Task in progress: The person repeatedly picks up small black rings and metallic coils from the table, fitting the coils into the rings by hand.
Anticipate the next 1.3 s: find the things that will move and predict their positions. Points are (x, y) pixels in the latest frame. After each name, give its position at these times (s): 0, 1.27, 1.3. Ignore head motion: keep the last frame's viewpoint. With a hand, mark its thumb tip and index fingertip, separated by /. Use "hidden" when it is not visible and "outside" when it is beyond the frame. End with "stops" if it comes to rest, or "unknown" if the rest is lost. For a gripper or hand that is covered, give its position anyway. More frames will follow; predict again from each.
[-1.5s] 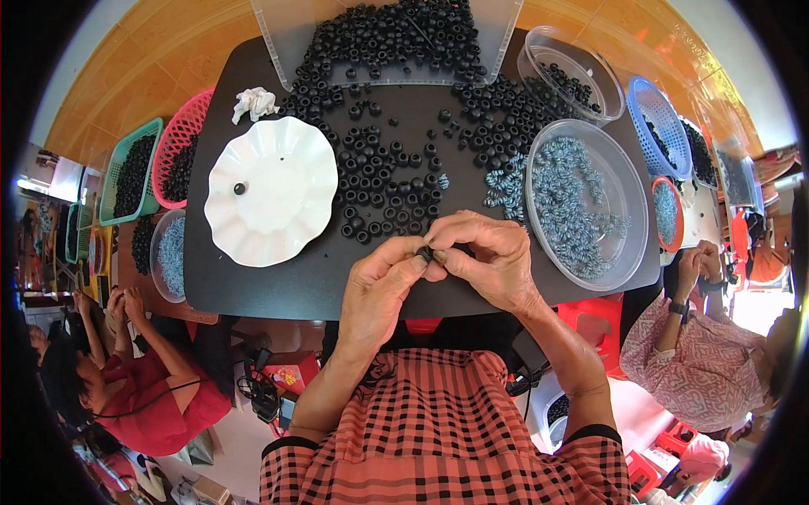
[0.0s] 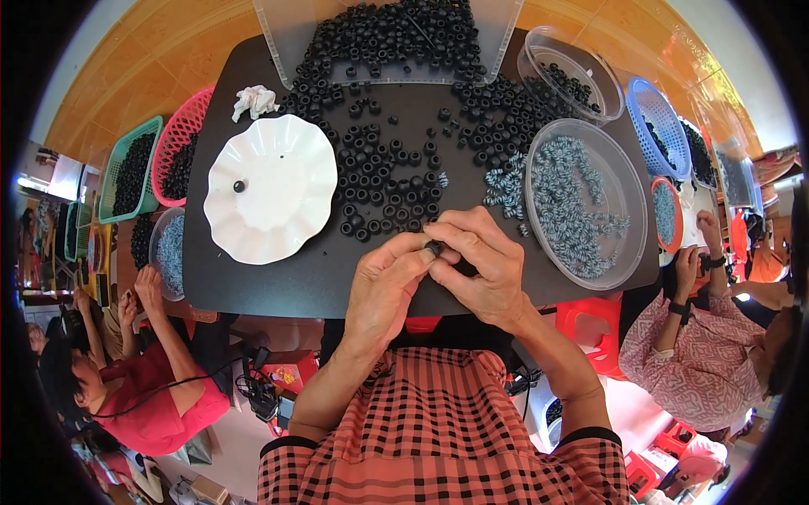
small black ring with coil: (434, 247) (521, 145) (543, 119)
left hand: (422, 253)/(443, 238) (392, 253)/(413, 253) (394, 254)/(415, 253)
right hand: (435, 257)/(432, 229) (521, 159)/(519, 141) (540, 130)/(540, 114)

